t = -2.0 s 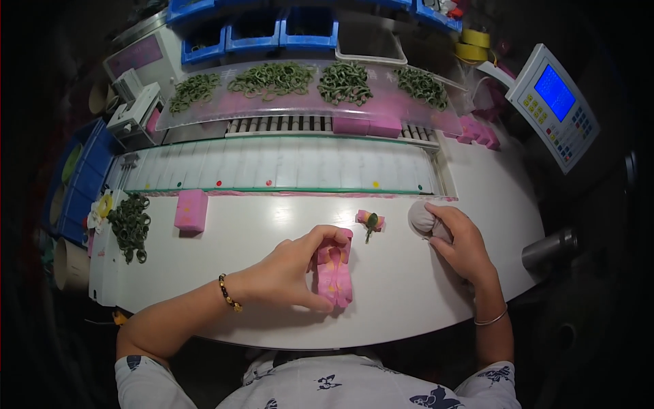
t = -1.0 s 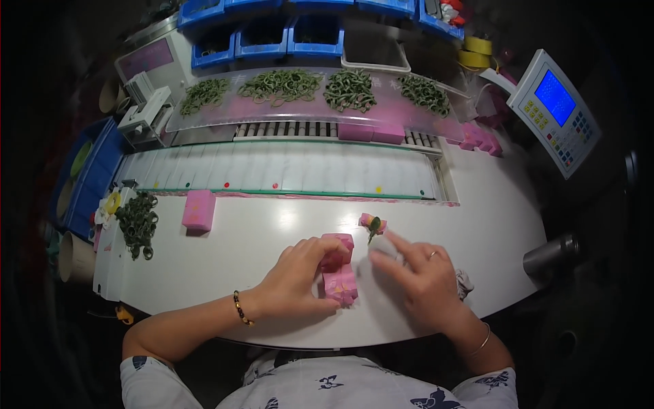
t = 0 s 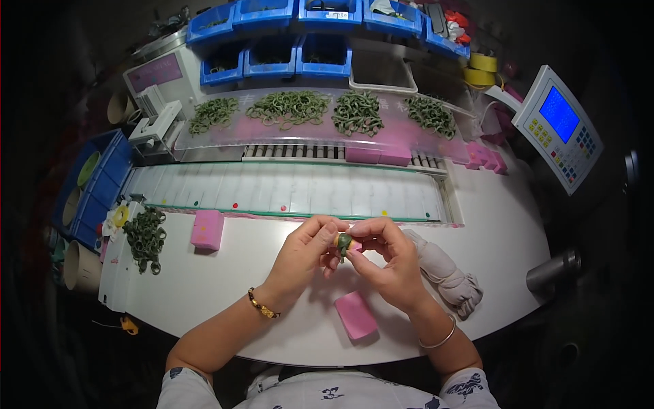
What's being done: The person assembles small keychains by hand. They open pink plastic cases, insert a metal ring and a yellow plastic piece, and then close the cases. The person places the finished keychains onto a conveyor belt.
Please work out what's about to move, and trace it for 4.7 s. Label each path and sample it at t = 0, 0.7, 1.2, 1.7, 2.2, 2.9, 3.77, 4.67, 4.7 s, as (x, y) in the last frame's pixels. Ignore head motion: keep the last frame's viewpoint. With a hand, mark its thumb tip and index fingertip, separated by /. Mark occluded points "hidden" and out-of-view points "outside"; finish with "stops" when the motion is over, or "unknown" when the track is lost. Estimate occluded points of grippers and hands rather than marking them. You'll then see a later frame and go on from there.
pink and orange-yellow core insert: (346, 243) (339, 248) (351, 257) (368, 242) (370, 245) (374, 248) hidden (368, 240) (367, 239)
left hand: (327, 220)/(344, 229) (346, 248)/(349, 235) (353, 257)/(354, 243) (328, 227)/(339, 225) (336, 243)/(341, 231) (337, 252)/(341, 252) (343, 254)/(350, 255) (325, 203)/(331, 184) (325, 219)/(332, 198)
right hand: (350, 252)/(352, 232) (356, 252)/(362, 243) (360, 246)/(340, 263) (375, 230)/(354, 239) (360, 238)/(354, 241) (355, 244)/(356, 244) (356, 246)/(350, 237) (368, 243)/(359, 227) (367, 244)/(358, 227)

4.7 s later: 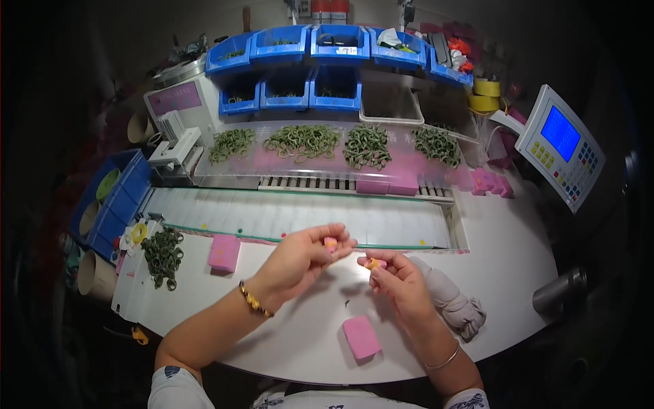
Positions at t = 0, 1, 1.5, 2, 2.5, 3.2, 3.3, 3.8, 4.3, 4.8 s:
pink block-shaped mold case: (361, 337) (361, 337) (361, 337) (361, 337) (361, 337) (361, 337) (361, 337) (361, 337) (366, 338) (364, 315)
pink and orange-yellow core insert: (375, 265) (368, 304) (366, 312) (362, 303) (368, 302) (427, 279) (433, 276) (419, 271) (417, 288) (377, 329)
left hand: (336, 246)/(343, 226) (350, 309)/(355, 295) (344, 314)/(357, 314) (358, 314)/(355, 298) (354, 311)/(359, 296) (346, 306)/(348, 283) (345, 308)/(348, 285) (326, 320)/(329, 318) (362, 359)/(367, 335) (354, 332)/(348, 312)
right hand: (374, 269)/(367, 254) (373, 313)/(379, 299) (374, 310)/(374, 303) (369, 312)/(371, 293) (367, 312)/(372, 282) (427, 286)/(432, 274) (432, 287)/(436, 272) (417, 283)/(417, 268) (410, 302)/(423, 273) (363, 345)/(385, 313)

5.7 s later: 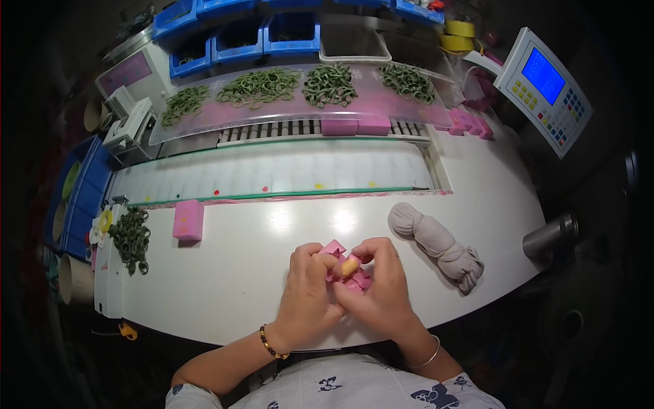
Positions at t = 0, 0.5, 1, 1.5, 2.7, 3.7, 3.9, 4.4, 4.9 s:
pink block-shaped mold case: (342, 266) (348, 274) (349, 275) (352, 276) (340, 257) (325, 250) (257, 186) (211, 158) (178, 164)
pink block-shaped mold case: (188, 220) (188, 220) (188, 220) (188, 220) (188, 220) (188, 220) (188, 220) (188, 220) (241, 220)
left hand: (349, 293)/(335, 265) (350, 300)/(350, 277) (348, 309)/(358, 292) (351, 309)/(360, 298) (330, 262)/(325, 240) (341, 270)/(326, 245) (277, 202)/(261, 187) (210, 160)/(193, 152) (258, 240)/(236, 197)
right hand: (341, 283)/(359, 255) (340, 293)/(362, 266) (339, 295)/(362, 272) (341, 294)/(364, 270) (346, 268)/(357, 250) (354, 255)/(374, 233) (353, 267)/(360, 245) (356, 281)/(361, 264) (350, 284)/(357, 265)

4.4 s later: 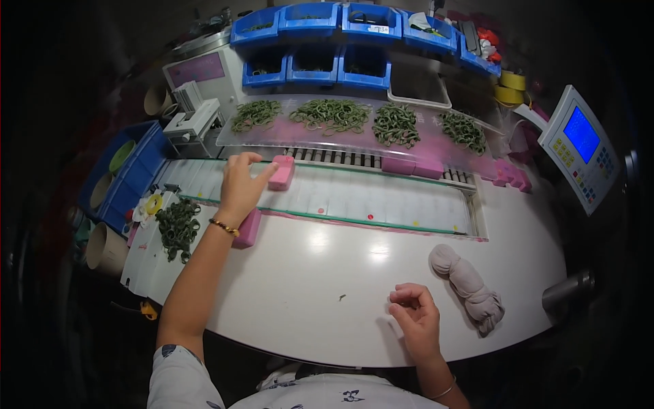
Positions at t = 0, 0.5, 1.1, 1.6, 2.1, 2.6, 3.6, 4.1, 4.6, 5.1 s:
pink block-shaped mold case: (247, 229) (303, 235) (394, 299) (388, 291) (386, 296) (388, 302) (387, 301) (385, 301) (393, 289) (396, 311)
grey knotted cloth pouch: (467, 285) (467, 285) (467, 285) (467, 285) (467, 285) (467, 285) (467, 285) (453, 271) (414, 322) (480, 275)
pink and yellow core insert: hidden hidden hidden (385, 291) (387, 302) (387, 312) (420, 260) stops
green ring with stem: hidden hidden hidden (384, 291) (388, 305) (382, 317) (417, 265) stops
left hand: (274, 172)/(257, 161) (311, 256)/(298, 213) (372, 316)/(383, 290) (368, 286)/(376, 279) (374, 292)/(386, 286) (376, 335)/(404, 284) (378, 337)/(400, 276) (374, 336)/(393, 273) (378, 336)/(399, 279) (387, 341)/(392, 331)
right hand: (391, 308)/(398, 294) (385, 311)/(395, 294) (401, 312)/(401, 297) (397, 313)/(392, 301) (390, 334)/(388, 326) (392, 337)/(398, 319) (425, 269)/(432, 244) (452, 291)/(441, 270) (411, 335)/(392, 318) (422, 277)/(420, 257)

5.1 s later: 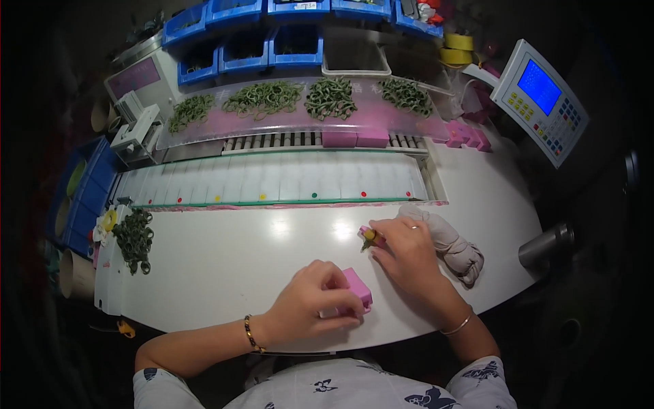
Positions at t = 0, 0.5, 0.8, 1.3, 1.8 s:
pink and yellow core insert: (371, 237) (344, 225) (342, 226) (327, 234) (371, 201)
green ring with stem: (368, 239) (346, 223) (339, 222) (323, 236) (310, 229)
left hand: (352, 322)/(354, 311) (331, 240)/(331, 217) (313, 223)/(322, 219) (326, 235)/(325, 237) (308, 217)/(313, 225)
right hand: (380, 250)/(373, 230) (356, 221)/(342, 230) (351, 219)/(346, 228) (337, 235)/(335, 242) (382, 199)/(368, 204)

